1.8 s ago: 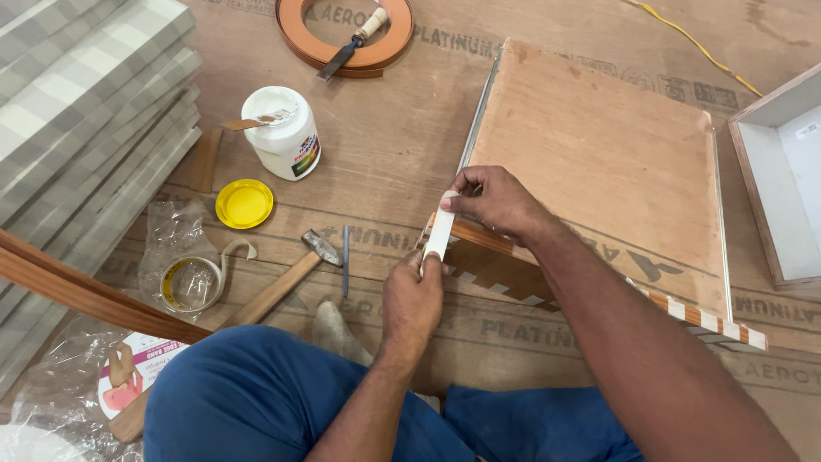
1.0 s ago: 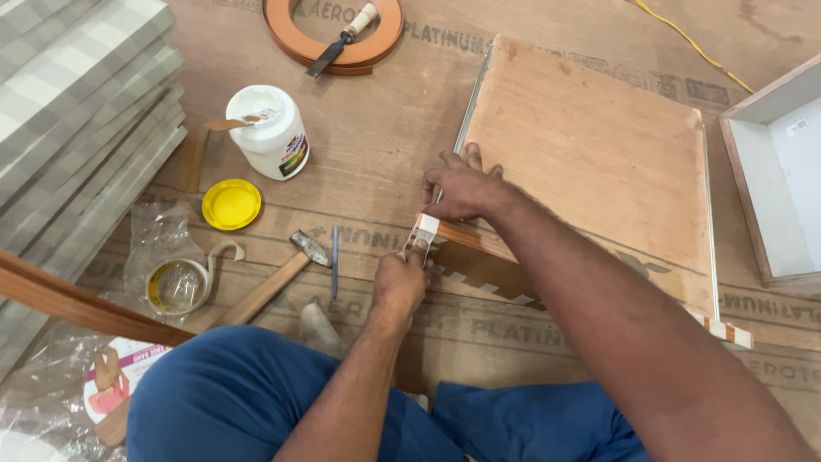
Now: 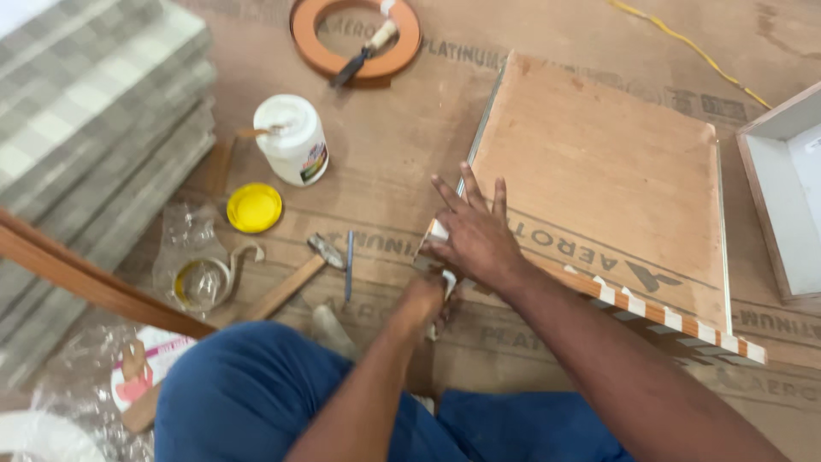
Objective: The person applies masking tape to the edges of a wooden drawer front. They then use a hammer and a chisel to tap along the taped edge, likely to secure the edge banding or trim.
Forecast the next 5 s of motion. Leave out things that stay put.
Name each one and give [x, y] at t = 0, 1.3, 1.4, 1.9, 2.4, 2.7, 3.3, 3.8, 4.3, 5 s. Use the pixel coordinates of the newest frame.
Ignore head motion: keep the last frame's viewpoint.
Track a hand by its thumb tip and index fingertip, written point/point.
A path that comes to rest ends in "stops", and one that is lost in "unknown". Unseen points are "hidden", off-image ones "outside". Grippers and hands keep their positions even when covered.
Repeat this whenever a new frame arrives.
cream masking tape roll: [443, 293] [451, 278] [453, 280] [457, 278] [450, 279] [468, 310] [495, 332] [504, 320] [484, 303] [483, 299]
left hand: [440, 275]/[453, 287] [459, 270]/[462, 295] [461, 267]/[464, 290] [463, 265]/[466, 292] [458, 272]/[468, 294] [479, 313]/[477, 322] [518, 338]/[515, 338] [529, 347]/[525, 329] [509, 307]/[505, 313] [493, 290]/[498, 315]
right hand: [424, 251]/[439, 226] [470, 235]/[483, 236] [470, 237]/[481, 235] [472, 241]/[478, 230] [456, 265]/[475, 228] [465, 277]/[477, 233] [533, 231]/[524, 241] [533, 307]/[534, 304] [511, 257]/[516, 262] [507, 248]/[514, 248]

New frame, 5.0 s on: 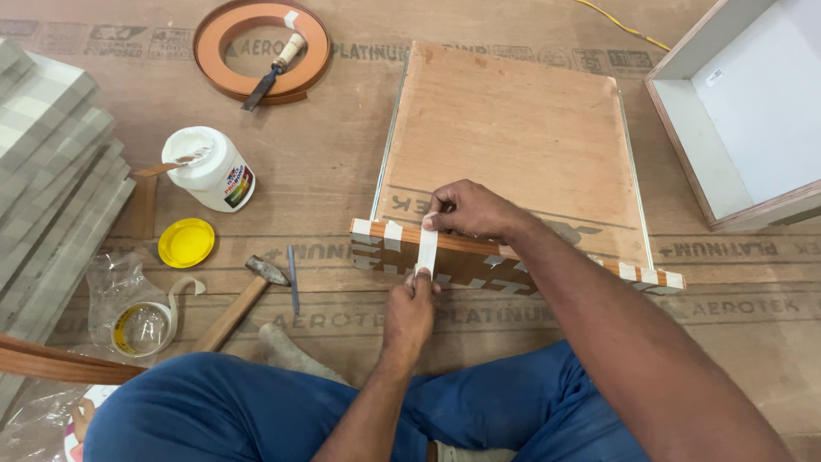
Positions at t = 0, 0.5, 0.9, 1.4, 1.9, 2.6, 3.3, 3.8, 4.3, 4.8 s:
cream masking tape roll: [418, 281] [422, 281] [420, 282] [423, 284] [434, 302] [444, 297] [445, 287] [443, 283] [440, 283] [438, 277]
left hand: [425, 270]/[437, 294] [427, 265]/[438, 291] [427, 263]/[438, 288] [423, 260]/[437, 286] [444, 301]/[448, 311] [457, 279]/[464, 308] [451, 279]/[463, 303] [450, 270]/[458, 298] [448, 266]/[457, 294] [440, 263]/[452, 287]
right hand: [427, 227]/[436, 226] [427, 234]/[437, 229] [430, 232]/[445, 215] [424, 260]/[435, 225] [424, 268]/[434, 218] [459, 223]/[467, 235] [453, 229]/[460, 229] [450, 238]/[458, 230] [449, 262]/[458, 238] [447, 264]/[459, 227]

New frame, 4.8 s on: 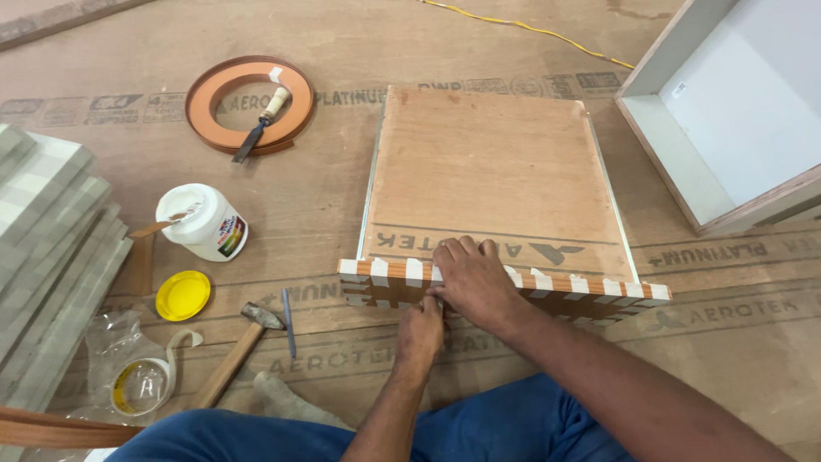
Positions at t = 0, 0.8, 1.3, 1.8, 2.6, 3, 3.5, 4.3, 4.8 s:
cream masking tape roll: [430, 308] [420, 342] [404, 346] [410, 353] stops
wooden-handled hammer: [218, 381] [218, 381] [218, 381] [218, 381] [223, 385] [226, 388] [281, 213] [189, 281] [293, 275]
chisel with cream handle: [262, 123] [262, 123] [262, 123] [262, 123] [262, 123] [262, 123] [262, 123] [262, 123] [345, 106]
left hand: [429, 294]/[444, 317] [435, 343]/[424, 339] [429, 347]/[428, 338] [409, 287]/[396, 262] [278, 252]/[274, 256] [263, 345]/[250, 337] [299, 154]/[285, 139] [206, 209]/[186, 201] [331, 175]/[314, 175]
right hand: [432, 296]/[441, 258] [426, 301]/[438, 261] [421, 301]/[436, 268] [429, 297]/[440, 266] [424, 299]/[436, 270] [425, 298]/[444, 270] [386, 259]/[394, 225] [366, 414]/[383, 342] [407, 219]/[408, 200]

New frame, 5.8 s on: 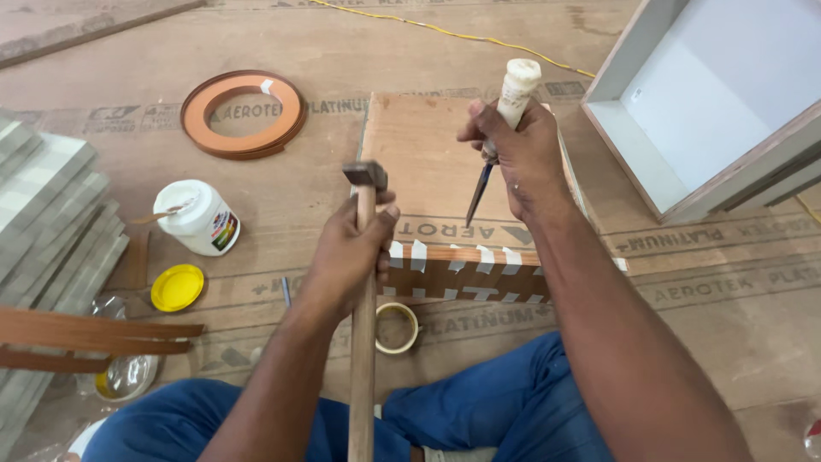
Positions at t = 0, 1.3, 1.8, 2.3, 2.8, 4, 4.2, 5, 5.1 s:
wooden-handled hammer: [364, 308] [385, 354] [382, 357] [330, 242] [340, 178] [286, 216] [304, 245] [323, 265] [324, 265]
chisel with cream handle: [493, 154] [475, 195] [477, 195] [467, 196] [470, 199] [520, 105] [505, 155] [485, 198] [485, 197]
left hand: [386, 224]/[384, 222] [402, 315]/[403, 299] [399, 327]/[392, 310] [371, 241]/[343, 207] [384, 182]/[386, 107] [312, 225]/[299, 150] [332, 239]/[321, 176] [353, 255]/[348, 204] [352, 255]/[351, 202]
right hand: [480, 97]/[482, 110] [455, 133]/[475, 155] [459, 141]/[480, 158] [443, 144]/[457, 156] [453, 149]/[472, 160] [610, 19]/[601, 50] [533, 57]/[538, 84] [473, 143]/[493, 154] [473, 143]/[493, 154]

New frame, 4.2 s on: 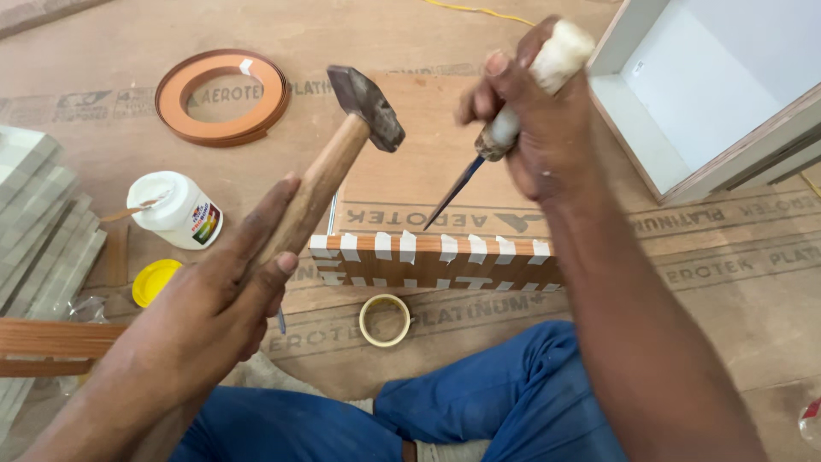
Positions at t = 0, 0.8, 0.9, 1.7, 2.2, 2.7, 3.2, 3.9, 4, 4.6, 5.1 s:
wooden-handled hammer: [269, 263] [292, 278] [292, 277] [295, 282] [281, 240] [278, 178] [268, 181] [186, 283] [202, 274] [233, 272] [257, 270]
chisel with cream handle: [488, 150] [460, 192] [460, 191] [457, 195] [452, 188] [454, 191] [453, 194] [584, 145] [586, 202] [634, 297] [627, 316]
left hand: [297, 257]/[284, 186] [324, 270]/[319, 213] [323, 271]/[322, 211] [327, 275]/[321, 216] [322, 222]/[315, 142] [335, 166]/[353, 71] [327, 174]/[334, 87] [238, 272]/[224, 235] [246, 261]/[228, 228] [325, 212]/[317, 191] [423, 244]/[426, 228]
right hand: [509, 47]/[516, 77] [450, 141]/[473, 152] [451, 141]/[473, 152] [446, 148]/[471, 155] [435, 142]/[457, 146] [430, 143]/[451, 149] [429, 151]/[444, 151] [573, 64]/[558, 106] [533, 150]/[544, 171] [610, 276]/[620, 279] [606, 225]/[610, 209]

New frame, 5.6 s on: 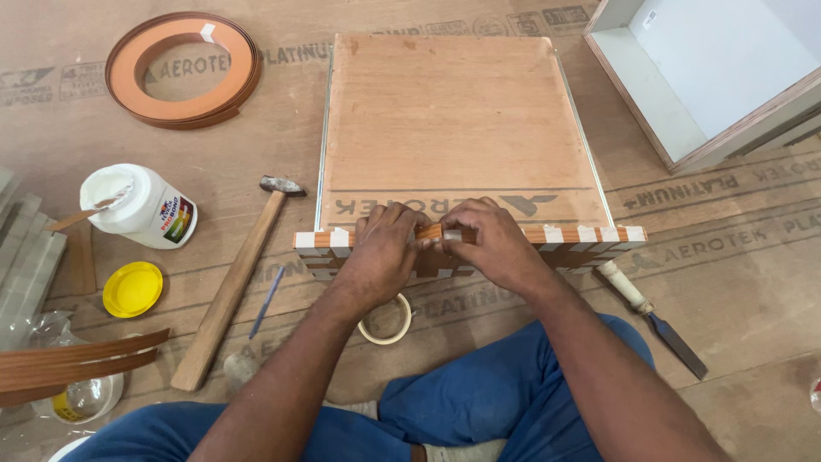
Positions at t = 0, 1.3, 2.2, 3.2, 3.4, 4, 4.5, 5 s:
wooden-handled hammer: [236, 282] [236, 282] [235, 225] [303, 295] [303, 297] [289, 288] [227, 243] [235, 251]
left hand: [421, 243]/[424, 224] [410, 250]/[404, 211] [253, 215]/[235, 212] [339, 298]/[326, 269] [339, 302]/[327, 270] [325, 284]/[309, 252] [250, 235]/[210, 215] [251, 249]/[222, 235]
right hand: [439, 248]/[444, 230] [504, 150]/[498, 144] [435, 263]/[440, 216] [443, 269]/[454, 181] [443, 271]/[453, 181] [444, 256]/[439, 205] [442, 240]/[448, 232] [438, 231]/[449, 228]

